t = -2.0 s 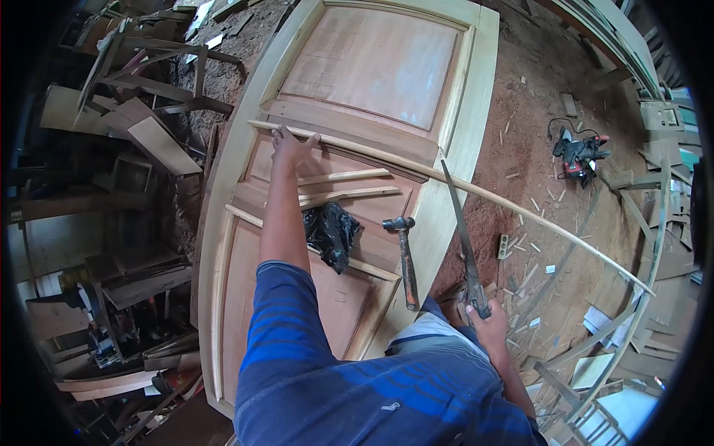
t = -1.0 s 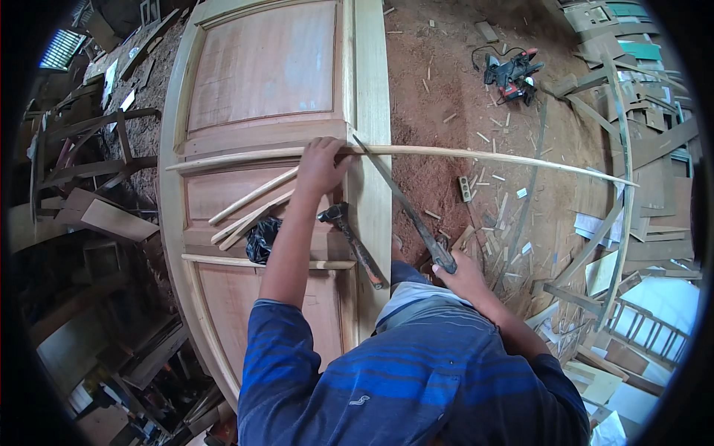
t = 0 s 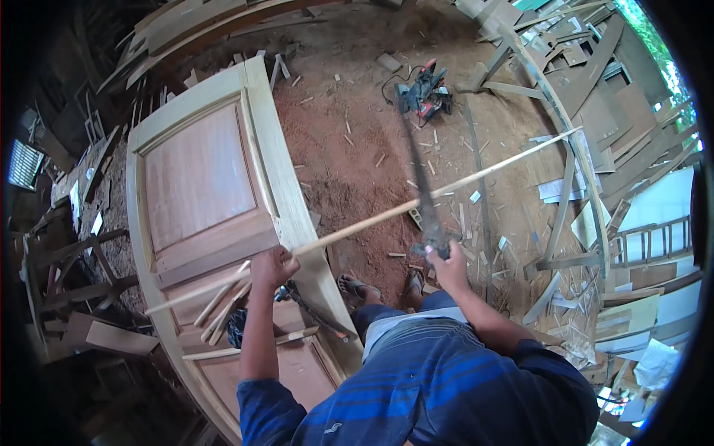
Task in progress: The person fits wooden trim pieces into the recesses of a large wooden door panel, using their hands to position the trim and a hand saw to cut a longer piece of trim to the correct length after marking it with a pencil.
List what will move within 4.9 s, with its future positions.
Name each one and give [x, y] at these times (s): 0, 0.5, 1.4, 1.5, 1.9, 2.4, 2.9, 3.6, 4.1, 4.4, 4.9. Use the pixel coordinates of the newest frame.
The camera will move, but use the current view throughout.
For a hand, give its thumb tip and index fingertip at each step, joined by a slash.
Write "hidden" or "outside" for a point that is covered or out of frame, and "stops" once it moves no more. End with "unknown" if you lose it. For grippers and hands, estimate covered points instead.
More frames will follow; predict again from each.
long wooden trim strip: [374, 221] [384, 269] [350, 216] [326, 214] [260, 243] [263, 251] [276, 274] [283, 284] [288, 293] stops
hand saw: [425, 195] [500, 187] [429, 130] [413, 131] [383, 160] [360, 202] [347, 238] [335, 286] [370, 306] [380, 304] [369, 318]
left hand: [298, 258]/[285, 257] [331, 310]/[319, 308] [338, 356]/[336, 359] [336, 361]/[335, 364] [330, 377]/[333, 380] [341, 371]/[346, 376] [331, 355]/[333, 360] [325, 342]/[325, 347] [318, 332]/[317, 338] stops
right hand: [428, 252]/[439, 256] [480, 207]/[477, 215] [426, 193]/[433, 191] [416, 197]/[424, 195] [397, 212]/[408, 212] [393, 240]/[408, 234] [397, 261]/[409, 251] [389, 295]/[402, 278] [403, 298]/[411, 278] [414, 295]/[413, 278] [404, 304]/[386, 298]

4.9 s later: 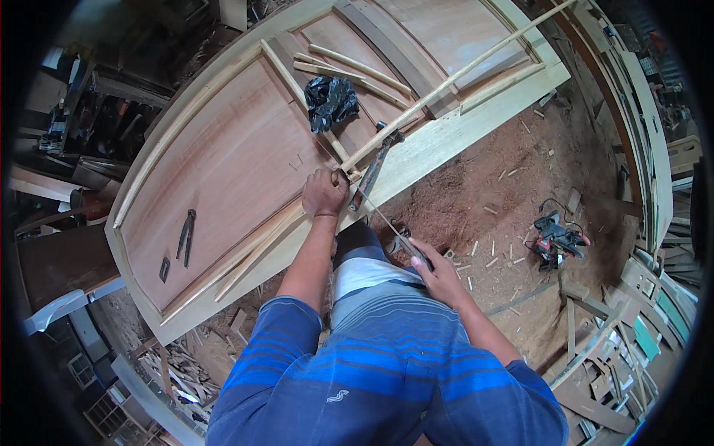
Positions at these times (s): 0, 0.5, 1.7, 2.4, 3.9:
long wooden trim strip: [379, 138] [380, 137] [403, 98] [399, 94] [435, 67]
hand saw: [393, 229] [400, 233] [467, 96] [445, 72] [445, 72]
hammer: [370, 171] [370, 171] [370, 171] [374, 167] [375, 108]
left hand: [339, 174]/[332, 175] [339, 172]/[331, 175] [316, 165]/[310, 180] [319, 157]/[309, 177] [320, 171]/[309, 166]
right hand: [415, 262]/[413, 242] [418, 255]/[414, 237] [456, 132]/[471, 117] [368, 174]/[387, 177] [408, 178]/[411, 160]

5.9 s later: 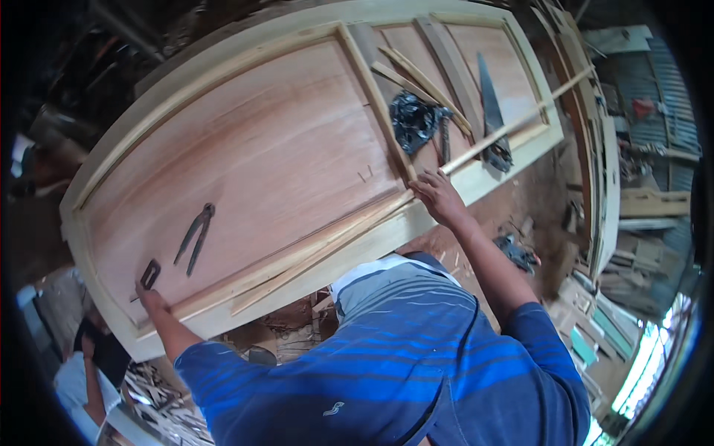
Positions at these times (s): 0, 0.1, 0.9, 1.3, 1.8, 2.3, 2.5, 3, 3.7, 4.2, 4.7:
long wooden trim strip: [430, 182] [431, 180] [443, 176] [445, 174] [407, 189] [409, 187] [408, 188] [408, 187] [438, 165] [445, 157] [449, 165]
dark pencil: [136, 298] [133, 296] [239, 227] [460, 203] [440, 178] [441, 174] [439, 175] [438, 176] [467, 170] [466, 157] hidden
left hand: [149, 289]/[136, 279] [147, 286]/[137, 276] [247, 227]/[245, 225] [411, 204]/[401, 200] [388, 191]/[380, 196] [387, 192]/[381, 198] [387, 192]/[381, 198] [386, 193]/[381, 198] [385, 192]/[377, 198] [396, 179]/[379, 198] [418, 197]/[396, 196]
right hand: [417, 193]/[413, 183] [417, 194]/[414, 184] [422, 187]/[420, 168] [434, 188]/[433, 185] [420, 185]/[418, 182] [420, 185]/[419, 183] [418, 185]/[418, 184] [418, 186]/[420, 185] [462, 177]/[465, 172] [437, 176]/[447, 166] [449, 157]/[458, 151]

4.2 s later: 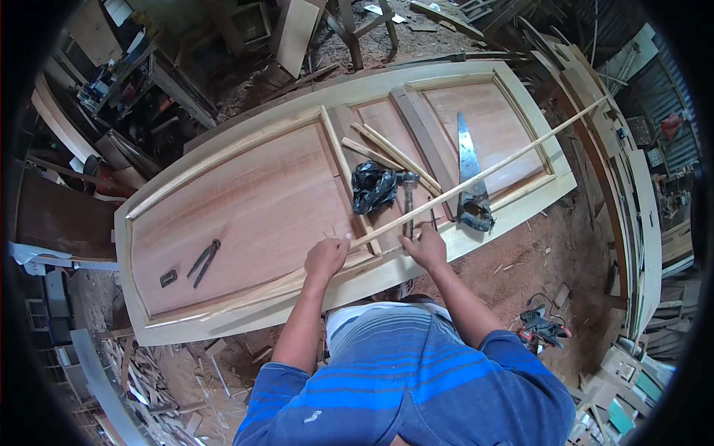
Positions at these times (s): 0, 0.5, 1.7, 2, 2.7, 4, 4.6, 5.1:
long wooden trim strip: [404, 219] [394, 223] [419, 191] [434, 189] [410, 161] [410, 161] [410, 161] [470, 164]
hammer: [408, 204] [415, 193] [358, 216] stops
wide brown wooden plank: hidden hidden hidden hidden [583, 108] [583, 108] [592, 120] [597, 158]
left hand: [350, 237]/[341, 254] [361, 252]/[347, 252] [347, 234]/[343, 223] [355, 235]/[350, 224] [401, 245]/[392, 228] [549, 200]/[545, 197] [540, 166]/[530, 165] [540, 137]/[534, 134]
right hand: [406, 239]/[421, 229] [420, 220]/[431, 214] [367, 241]/[373, 226] [373, 250]/[377, 232] [475, 231]/[468, 219] [594, 139]/[604, 120] [600, 145]/[606, 132] [608, 176]/[607, 172]

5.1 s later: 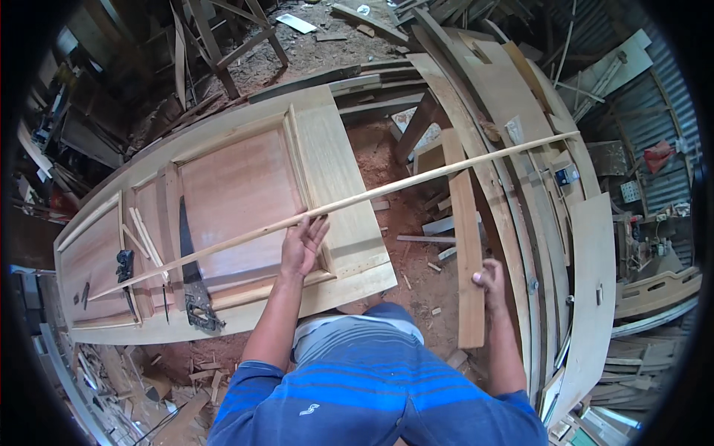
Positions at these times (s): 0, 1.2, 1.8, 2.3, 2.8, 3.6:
long wooden trim strip: [318, 212] [226, 176] [226, 176] [237, 194] [314, 251] [310, 235]
wide brown wooden plank: [466, 236] [302, 219] [263, 221] [250, 230] stops
left hand: [303, 218]/[308, 209] [279, 216]/[286, 212] [174, 218]/[168, 216] [165, 228]/[164, 222] [262, 270]/[258, 253] [231, 282]/[223, 275]
right hand: [475, 276]/[486, 262] [325, 274]/[336, 240] [269, 280]/[285, 256] [252, 279]/[270, 253] [311, 223]/[310, 226] [435, 178]/[444, 174]

